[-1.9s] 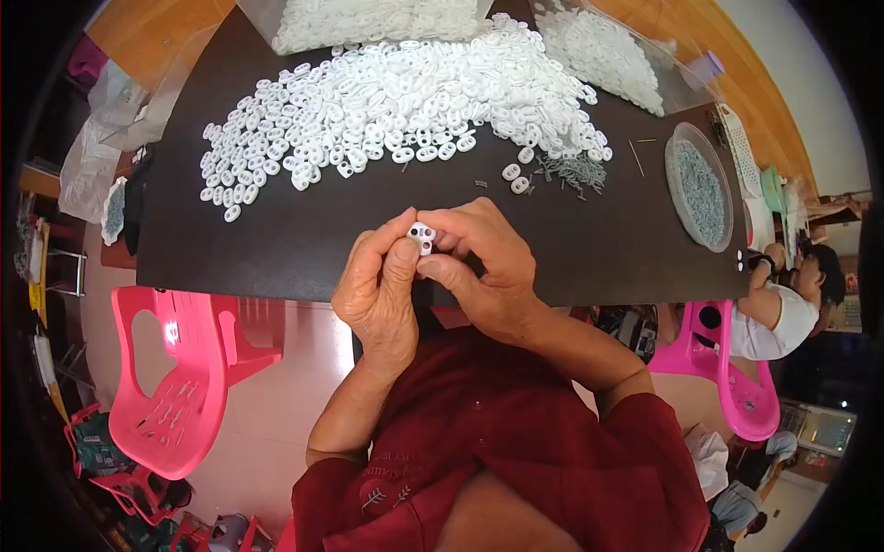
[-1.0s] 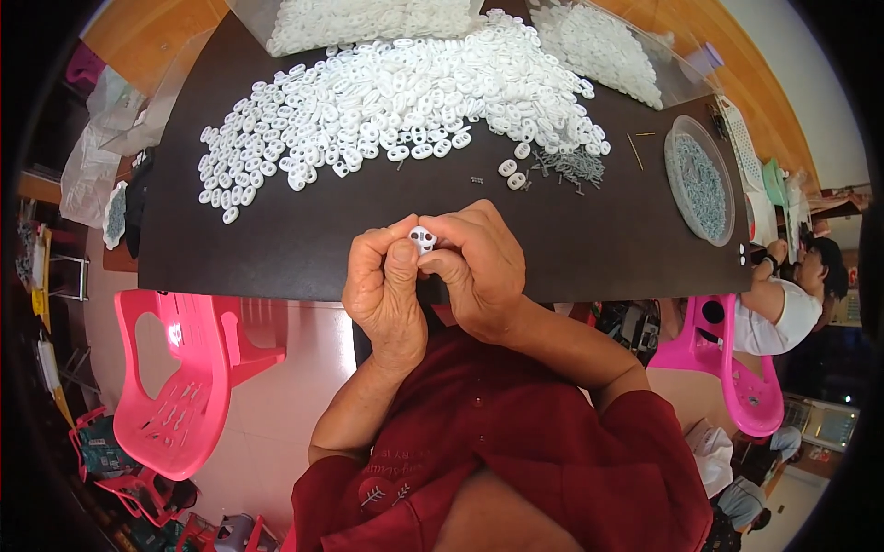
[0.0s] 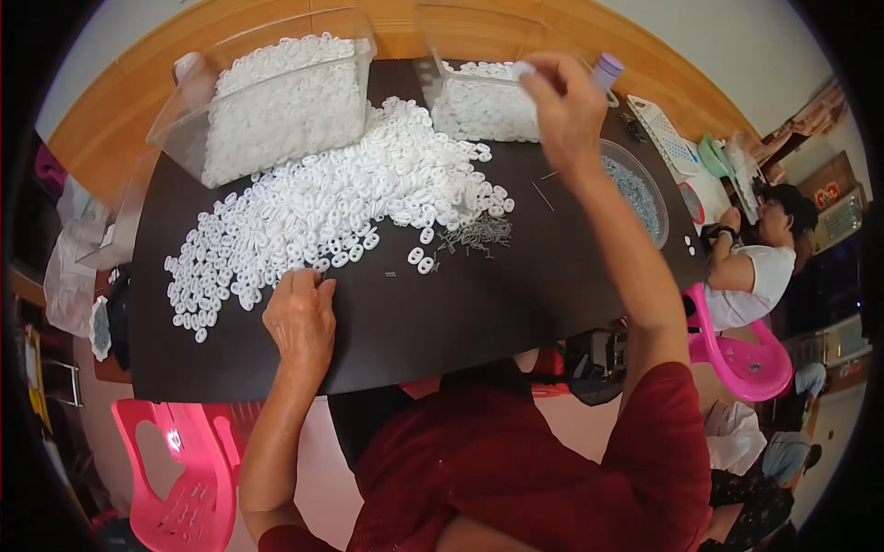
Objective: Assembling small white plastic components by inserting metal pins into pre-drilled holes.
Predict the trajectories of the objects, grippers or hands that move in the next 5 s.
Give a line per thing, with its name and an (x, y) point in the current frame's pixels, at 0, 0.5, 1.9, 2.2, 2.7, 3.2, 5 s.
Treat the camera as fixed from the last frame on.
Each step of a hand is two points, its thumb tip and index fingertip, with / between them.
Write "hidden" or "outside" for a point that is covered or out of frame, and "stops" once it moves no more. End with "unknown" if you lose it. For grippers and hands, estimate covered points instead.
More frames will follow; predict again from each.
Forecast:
small white plastic insert: hidden hidden hidden (378, 249) (366, 299) (365, 304) (359, 308)
left hand: (326, 284)/(315, 281) (328, 271)/(321, 272) (375, 237)/(373, 227) (376, 246)/(374, 248) (369, 297)/(365, 285) (367, 309)/(358, 288) (363, 314)/(360, 305)
right hand: (531, 76)/(532, 63) (502, 91)/(502, 78) (439, 249)/(438, 244) (429, 254)/(426, 247) (382, 295)/(376, 284) (383, 302)/(377, 292) (375, 306)/(373, 303)

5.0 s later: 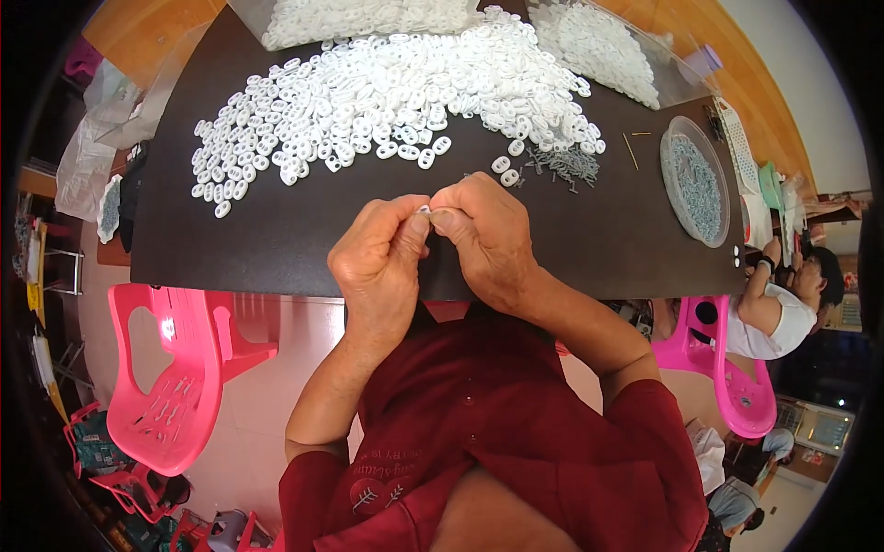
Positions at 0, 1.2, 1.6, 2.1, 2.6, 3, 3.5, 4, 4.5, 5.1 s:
small white plastic insert: (424, 210) (387, 205) (392, 207) (390, 206) (413, 224) (416, 227) (415, 226) (420, 224) (422, 227) (414, 226)
small metal spring pin: (430, 210) (398, 201) (401, 203) (399, 201) (417, 212) (419, 217) (415, 219) hidden hidden hidden
white oval two-hole plastic shell: (441, 145) (441, 145) (440, 148) (442, 157) (432, 200) (425, 203) (416, 208) stops
left hand: (426, 218)/(426, 207) (384, 205)/(389, 196) (383, 202)/(390, 196) (383, 200)/(390, 194) (403, 220)/(401, 198) (412, 224)/(400, 191) (410, 226)/(398, 191) (413, 225)/(409, 192) (412, 224)/(411, 197) (395, 220)/(400, 197)
right hand: (442, 212)/(441, 209) (494, 175)/(489, 167) (462, 148)/(450, 139) (448, 166)/(450, 147) (440, 196)/(425, 186) (435, 196)/(422, 191) (425, 205)/(415, 198) (429, 213)/(418, 206) (437, 216)/(429, 210) (424, 226)/(421, 198)

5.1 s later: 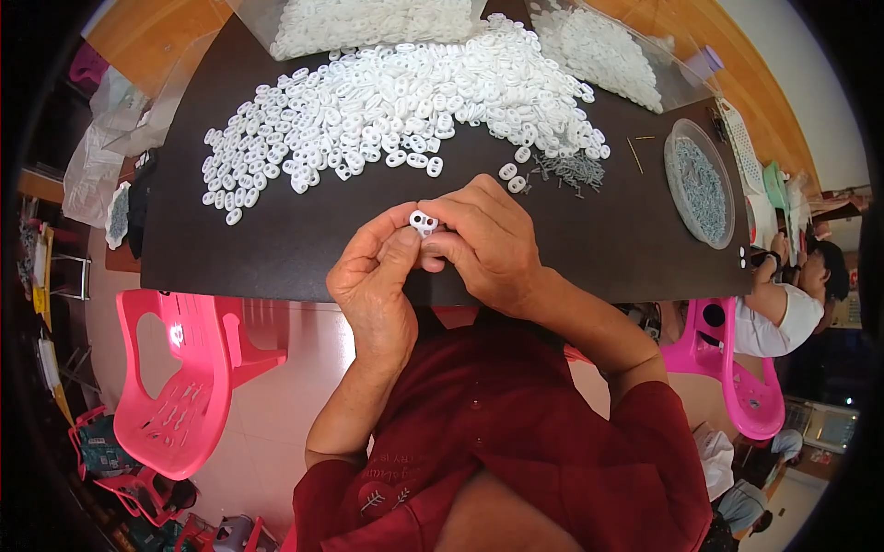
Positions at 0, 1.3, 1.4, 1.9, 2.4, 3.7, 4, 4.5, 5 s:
small white plastic insert: (423, 233) (430, 244) (431, 246) (423, 251) (423, 254) (668, 24) hidden hidden hidden
white oval two-hole plastic shell: (424, 221) (429, 230) (429, 234) (419, 235) (421, 243) (671, 24) hidden hidden hidden
left hand: (405, 227)/(409, 205) (414, 238)/(412, 210) (414, 242)/(413, 214) (400, 246)/(398, 222) (402, 254)/(404, 230) (396, 224)/(393, 199) (406, 198)/(409, 182) (418, 190)/(421, 179) (453, 187)/(454, 189)
right hand: (432, 232)/(430, 205) (427, 250)/(431, 214) (429, 250)/(433, 215) (418, 259)/(423, 217) (418, 262)/(427, 225) (673, 32)/(674, 22) (626, 52)/(626, 41) (478, 190)/(482, 187) (474, 188)/(481, 188)

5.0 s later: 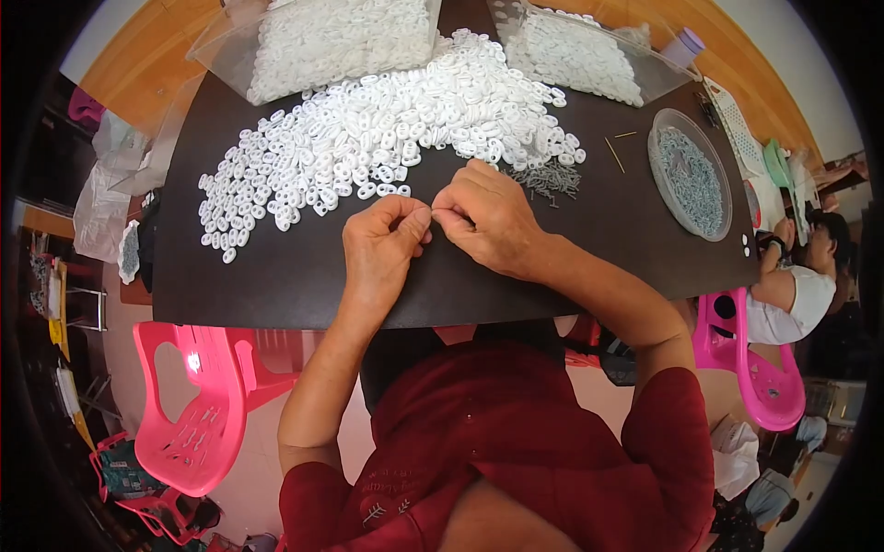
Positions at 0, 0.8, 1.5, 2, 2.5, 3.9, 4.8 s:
small metal spring pin: hidden hidden hidden (439, 199) (452, 185) (435, 200) (449, 195)
white oval two-hole plastic shell: (403, 192) (403, 192) (403, 192) (408, 192) (420, 201) (421, 235) (418, 227)
left hand: (424, 212)/(426, 214) (423, 211)/(428, 214) (416, 220)/(417, 227) (390, 205)/(400, 192) (412, 208)/(406, 208) (411, 226)/(404, 226) (423, 185)/(420, 179)
right hand: (443, 211)/(449, 211) (436, 211)/(438, 207) (442, 208)/(444, 201) (450, 206)/(453, 201) (464, 186)/(463, 179) (448, 211)/(448, 203) (458, 195)/(459, 185)

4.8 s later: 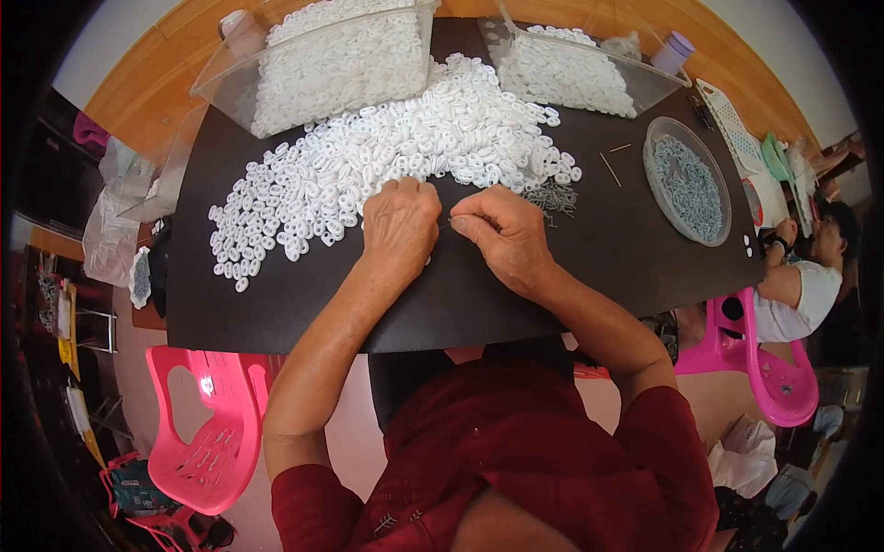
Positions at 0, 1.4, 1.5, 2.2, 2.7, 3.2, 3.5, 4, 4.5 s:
small metal spring pin: (449, 221) (419, 258) (416, 258) (411, 272) (410, 275) (410, 273) (407, 269) (390, 267) (373, 266)
small white plastic insert: hidden (409, 257) (406, 260) (398, 272) (400, 273) (406, 273) (398, 270) (396, 270) (366, 270)
left hand: (424, 212)/(422, 205) (408, 258)/(410, 253) (406, 259)/(409, 253) (398, 271)/(405, 266) (403, 275)/(409, 269) (408, 276)/(412, 269) (397, 270)/(404, 264) (396, 272)/(403, 264) (359, 269)/(365, 262)
right hand: (458, 221)/(458, 211) (431, 257)/(427, 250) (429, 259)/(424, 252) (422, 272)/(420, 266) (421, 273)/(420, 269) (417, 275)/(419, 276) (418, 267)/(417, 261) (412, 267)/(416, 265) (433, 256)/(431, 243)

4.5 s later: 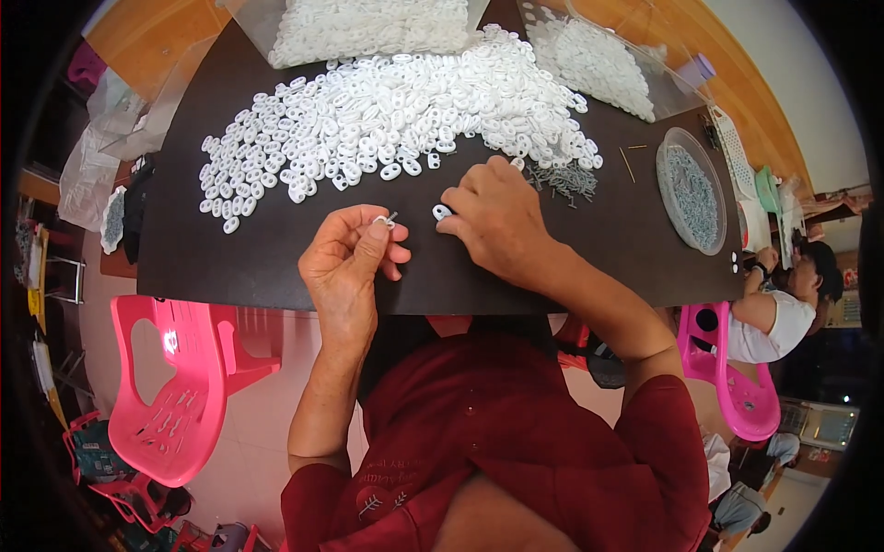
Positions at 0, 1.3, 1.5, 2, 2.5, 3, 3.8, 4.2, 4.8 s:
small metal spring pin: (392, 217) (421, 231) (420, 231) hidden hidden hidden hidden hidden hidden
small white plastic insert: (384, 221) (420, 242) (418, 241) (421, 240) (413, 239) (415, 244) (416, 256) (415, 263) (419, 267)
white oval two-hole plastic shell: (442, 213) (426, 216) (425, 218) (417, 228) (410, 226) (414, 231) (411, 243) (410, 249) (418, 258)
left hand: (378, 218)/(382, 212) (413, 238)/(399, 209) (412, 237)/(398, 209) (413, 236)/(404, 207) (402, 233)/(399, 208) (400, 242)/(399, 217) (397, 250)/(391, 224) (396, 258)/(395, 233) (392, 272)/(400, 250)
right hand: (450, 217)/(452, 203) (436, 216)/(423, 205) (436, 219)/(422, 205) (428, 228)/(416, 215) (422, 244)/(422, 224) (421, 246)/(418, 219) (416, 261)/(416, 226) (407, 264)/(419, 233) (411, 270)/(423, 239)

